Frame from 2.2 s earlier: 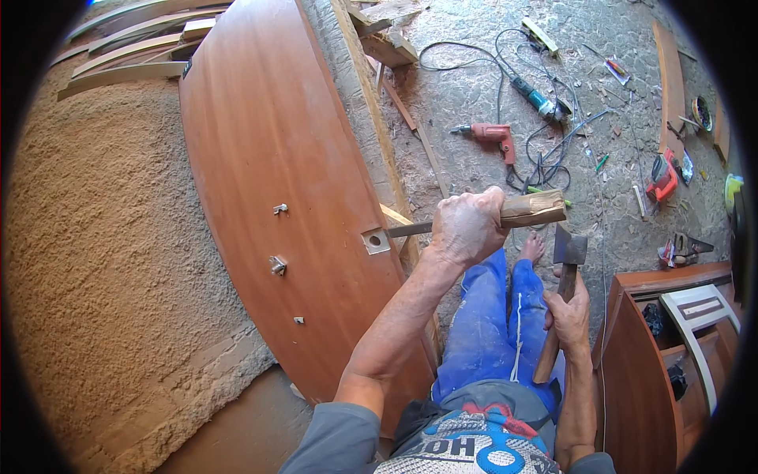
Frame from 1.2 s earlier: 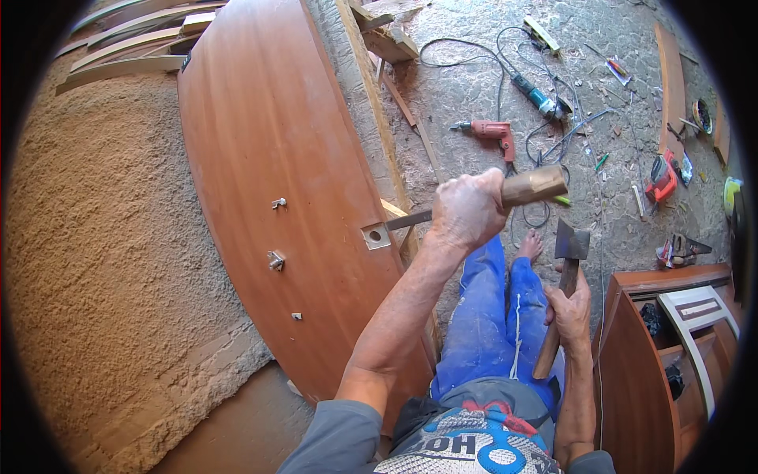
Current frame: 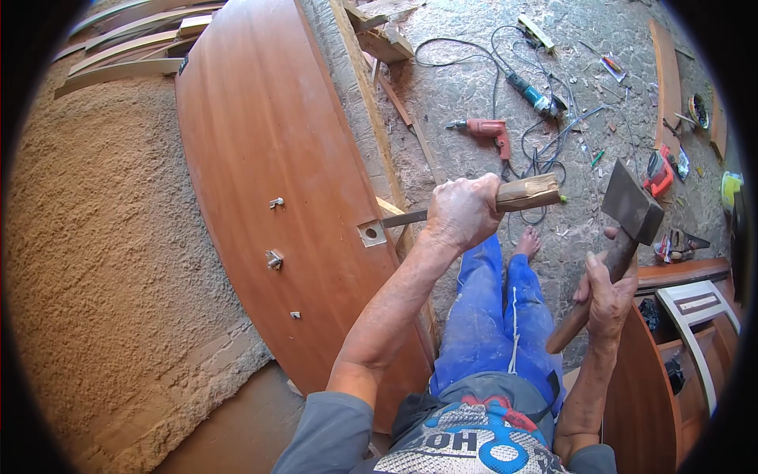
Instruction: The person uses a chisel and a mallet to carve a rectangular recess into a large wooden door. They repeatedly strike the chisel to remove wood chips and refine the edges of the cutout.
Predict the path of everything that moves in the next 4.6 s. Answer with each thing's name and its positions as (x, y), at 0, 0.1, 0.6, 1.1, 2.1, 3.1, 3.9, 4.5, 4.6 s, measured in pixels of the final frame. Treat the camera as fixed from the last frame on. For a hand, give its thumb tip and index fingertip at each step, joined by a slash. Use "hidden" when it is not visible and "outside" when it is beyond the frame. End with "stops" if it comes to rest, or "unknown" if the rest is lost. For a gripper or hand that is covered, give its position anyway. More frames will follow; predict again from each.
wooden-handled chisel: (506, 198) (507, 198) (501, 199) (508, 200) (508, 215) (504, 223) (500, 206) (504, 211) (504, 212)
hatchet with wooden handle: (618, 256) (592, 259) (572, 254) (574, 263) (572, 264) (597, 268) (571, 266) (564, 265) (563, 264)
left hand: (512, 212)/(487, 199) (512, 214)/(485, 199) (501, 205)/(482, 197) (505, 204)/(486, 195) (495, 216)/(489, 211) (493, 220)/(487, 216) (493, 213)/(487, 208) stops
right hand: (590, 256)/(603, 230) (570, 257)/(583, 230) (556, 258)/(561, 229) (554, 269)/(561, 243) (551, 270)/(558, 245) (574, 272)/(585, 245) (550, 274)/(556, 248) unknown

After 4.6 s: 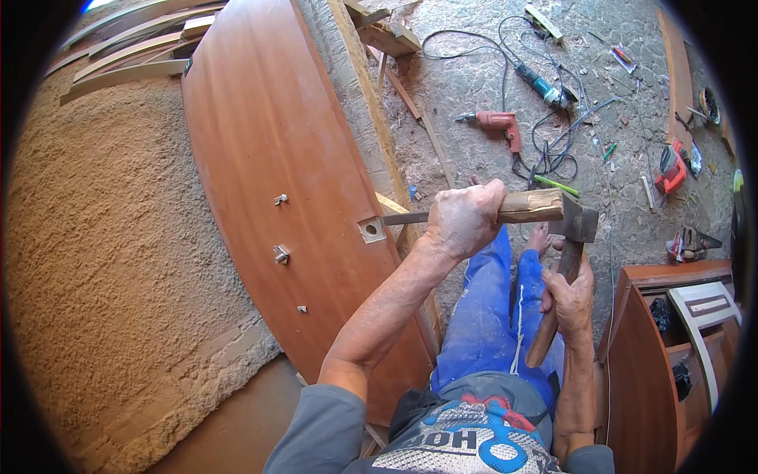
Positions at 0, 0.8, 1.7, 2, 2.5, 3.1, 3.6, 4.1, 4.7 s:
wooden-handled chisel: (508, 207) (512, 211) (513, 217) (513, 226) (514, 239) (505, 204) (506, 199) (507, 195) (498, 200)
hatchet with wooden handle: (568, 263) (571, 254) (579, 257) (574, 265) (573, 271) (586, 267) (570, 250) (595, 238) (581, 242)
left hand: (499, 208)/(492, 201) (496, 206)/(492, 203) (499, 211)/(492, 209) (497, 221)/(491, 220) (499, 228)/(494, 227) (497, 206)/(487, 201) (500, 204)/(485, 194) (501, 199)/(485, 189) (491, 203)/(482, 196)
right hand: (548, 271)/(554, 244) (551, 259)/(560, 232) (555, 262)/(567, 232) (549, 272)/(560, 242) (550, 278)/(560, 249) (563, 273)/(573, 248) (556, 255)/(561, 234) (563, 246)/(569, 229) (560, 252)/(564, 232)

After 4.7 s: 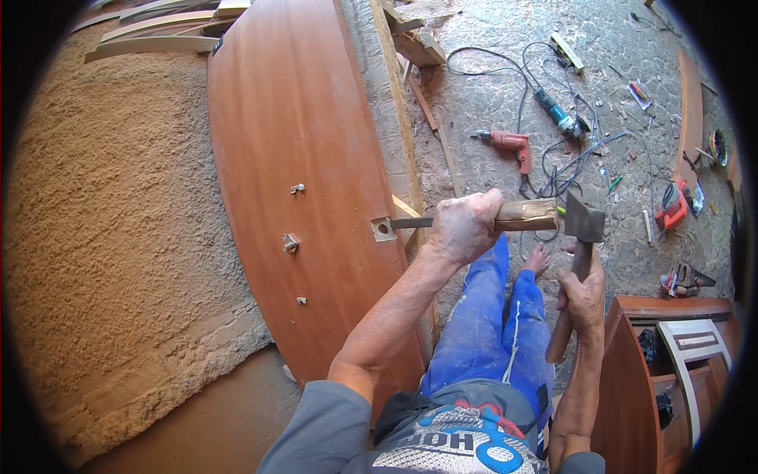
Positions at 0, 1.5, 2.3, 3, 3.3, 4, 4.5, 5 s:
wooden-handled chisel: (507, 216) (519, 220) (516, 215) (464, 209) (381, 220) (519, 226) (515, 221) (512, 220)
hatchet with wooden handle: (580, 262) (571, 274) (584, 258) (581, 278) (574, 281) (563, 278) (582, 265) (563, 270)
left hand: (501, 218)/(493, 210) (504, 218)/(499, 214) (504, 218)/(497, 212) (456, 217)/(446, 211) (385, 220)/(366, 213) (509, 224)/(500, 219) (504, 218)/(496, 216) (509, 221)/(494, 217)
right hand: (560, 269)/(566, 252) (552, 280)/(559, 261) (563, 265)/(569, 246) (563, 283)/(571, 264) (556, 288)/(564, 269) (544, 286)/(551, 268) (562, 272)/(570, 255) (556, 274)/(562, 255)

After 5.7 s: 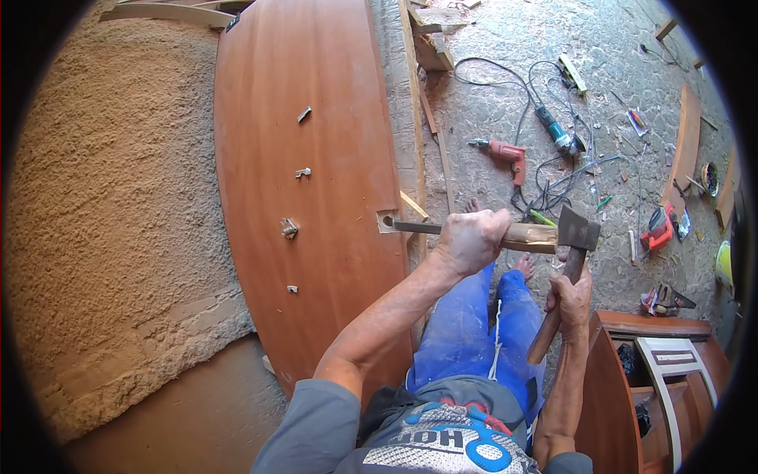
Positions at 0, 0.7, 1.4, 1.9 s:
wooden-handled chisel: (512, 236) (518, 211) stops
hatchet with wooden handle: (572, 268) (568, 268) (561, 262) (578, 251)
left hand: (502, 226)/(496, 223) (510, 217)/(502, 207) (498, 206)/(494, 203) (499, 206)/(494, 205)
right hand: (554, 272)/(561, 257) (551, 272)/(557, 256) (545, 263)/(553, 247) (558, 252)/(568, 237)

